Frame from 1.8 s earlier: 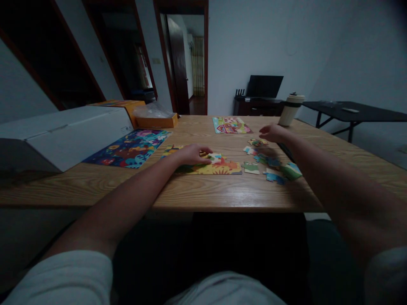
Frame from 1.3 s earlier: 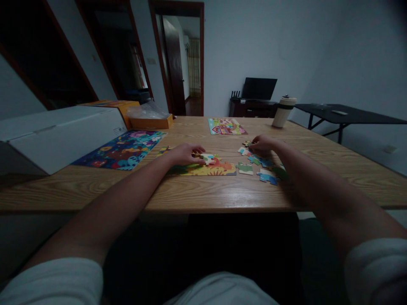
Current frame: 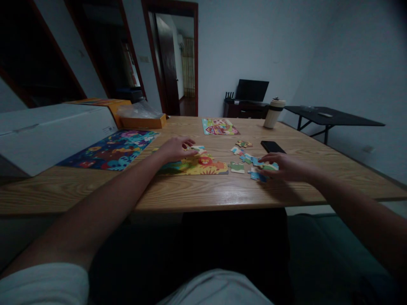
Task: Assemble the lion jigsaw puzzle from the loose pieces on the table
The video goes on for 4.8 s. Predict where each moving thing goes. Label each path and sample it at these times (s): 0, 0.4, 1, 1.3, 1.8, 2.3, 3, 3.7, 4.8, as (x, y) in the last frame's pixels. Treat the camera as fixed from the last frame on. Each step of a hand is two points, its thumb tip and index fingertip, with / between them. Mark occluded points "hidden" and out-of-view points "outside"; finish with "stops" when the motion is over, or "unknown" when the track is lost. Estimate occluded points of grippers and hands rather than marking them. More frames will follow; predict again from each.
white and green puzzle piece: (198, 149) (200, 155) (203, 145) stops
blue puzzle piece with cream edge: (258, 175) (257, 195) (254, 187) stops
green and blue puzzle piece: (246, 158) (246, 158) (246, 158) (246, 158) (243, 150) (211, 147) (210, 148) (208, 154) hidden
small blue puzzle piece: (256, 161) (256, 161) (256, 161) hidden hidden hidden hidden (255, 162) (196, 147)
left hand: (198, 153)/(195, 146) (198, 160)/(197, 152) (204, 145)/(198, 144) (201, 148)/(198, 146) (191, 147)/(192, 145) (204, 152)/(205, 145) (204, 151)/(204, 149) (203, 152)/(204, 149) (181, 151)/(184, 148)
right hand: (260, 172)/(257, 165) (269, 215)/(257, 199) (256, 166)/(253, 159) (252, 165)/(252, 160) (245, 156)/(240, 141) (213, 146)/(218, 142) (214, 147)/(217, 143) (263, 172)/(258, 163) (199, 150)/(199, 151)

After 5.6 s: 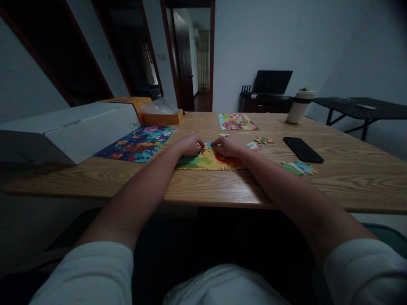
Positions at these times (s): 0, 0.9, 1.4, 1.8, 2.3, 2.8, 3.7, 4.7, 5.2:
blue puzzle piece with cream edge: (281, 185) (281, 185) (281, 185) (281, 185) (287, 188) (234, 139) (216, 148) stops
small blue puzzle piece: (209, 146) (208, 145) (207, 145) (211, 144) (214, 149) (215, 153) stops
partly assembled lion puzzle: (203, 160) (203, 160) (203, 160) (203, 160) (207, 166) (208, 170) stops
left hand: (199, 148)/(204, 148) (202, 151)/(207, 149) (201, 150)/(204, 147) (202, 152)/(206, 149) (205, 158)/(206, 155) (205, 149)/(204, 148) (208, 151)/(213, 148) (209, 152)/(212, 148) (208, 154)/(213, 150)
right hand: (214, 147)/(212, 148) (212, 149)/(210, 148) (206, 153)/(206, 151) (237, 128)/(233, 123) (290, 208)/(273, 189) (239, 144)/(232, 142) (223, 148)/(217, 148) (225, 150)/(216, 147) (224, 152)/(217, 148)

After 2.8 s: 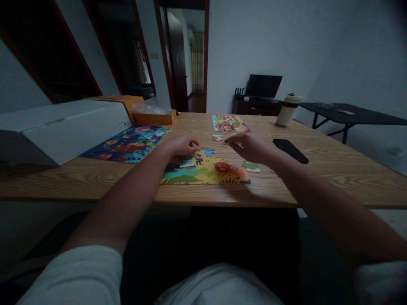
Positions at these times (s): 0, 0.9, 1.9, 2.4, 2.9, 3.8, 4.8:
blue puzzle piece with cream edge: (226, 141) (209, 149) stops
green and blue puzzle piece: (186, 164) (186, 164) (186, 164) (186, 164) (186, 164) (193, 160) (222, 143)
left hand: (198, 149)/(197, 149) (201, 152)/(206, 149) (202, 153)/(205, 149) (201, 155)/(206, 151) (202, 153)/(206, 151) (193, 134)/(195, 131) (198, 146)/(200, 145)
right hand: (231, 145)/(224, 143) (216, 149)/(210, 149) (218, 151)/(209, 147) (217, 153)/(210, 149) (219, 152)/(211, 150) (192, 168)/(186, 159) (230, 142)/(223, 139)

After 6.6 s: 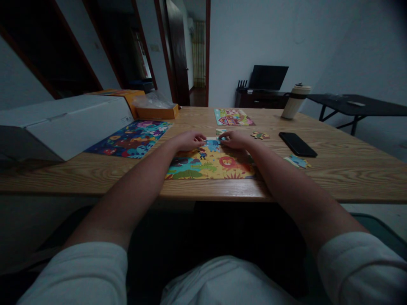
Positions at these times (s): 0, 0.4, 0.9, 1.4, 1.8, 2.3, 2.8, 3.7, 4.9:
white, blue and pink puzzle piece: (250, 140) (250, 140) (250, 140) (250, 140) (247, 141) (216, 126) (206, 133) (202, 140) (200, 140)
left hand: (205, 144)/(206, 142) (205, 144)/(207, 143) (205, 148)/(208, 146) (205, 148)/(206, 147) (205, 147)/(206, 146) (212, 133)/(213, 128) (200, 134)/(203, 129) (202, 140)/(205, 138) (187, 133)/(192, 130)
right hand: (222, 143)/(219, 139) (222, 145)/(219, 142) (252, 105)/(249, 104) (248, 145)/(251, 143) (248, 144)/(249, 136) (219, 135)/(217, 122) (226, 136)/(226, 129) (226, 142)/(223, 134) (254, 116)/(254, 112)

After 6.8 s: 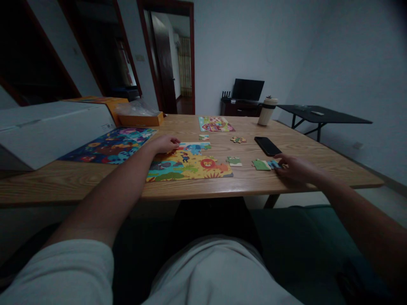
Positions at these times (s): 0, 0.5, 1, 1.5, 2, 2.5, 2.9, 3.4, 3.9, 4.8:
light blue and yellow puzzle piece: (275, 164) (216, 142) (208, 153) (206, 151) (205, 154) (205, 153) stops
left hand: (180, 147)/(180, 145) (181, 148)/(180, 146) (187, 146)/(188, 144) (204, 157)/(203, 153) (200, 154)/(200, 152) (200, 159)/(198, 156) (201, 157)/(202, 154) (200, 155)/(199, 154) (197, 154)/(201, 156) (191, 155)/(201, 153)
right hand: (275, 169)/(272, 159) (225, 140)/(219, 141) (214, 153)/(210, 151) (212, 154)/(211, 150) (207, 161)/(210, 157) (213, 154)/(213, 150) (208, 156)/(211, 157) (210, 156)/(214, 157) (208, 154)/(208, 152) (207, 155)/(209, 154)

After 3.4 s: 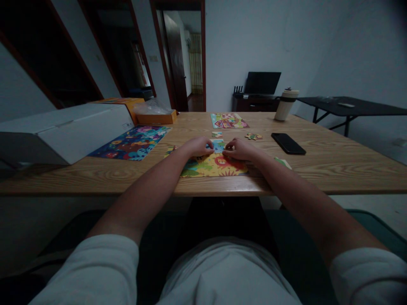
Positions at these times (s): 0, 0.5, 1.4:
left hand: (213, 152)/(212, 151) (210, 150)/(214, 152) (204, 152)/(214, 150)

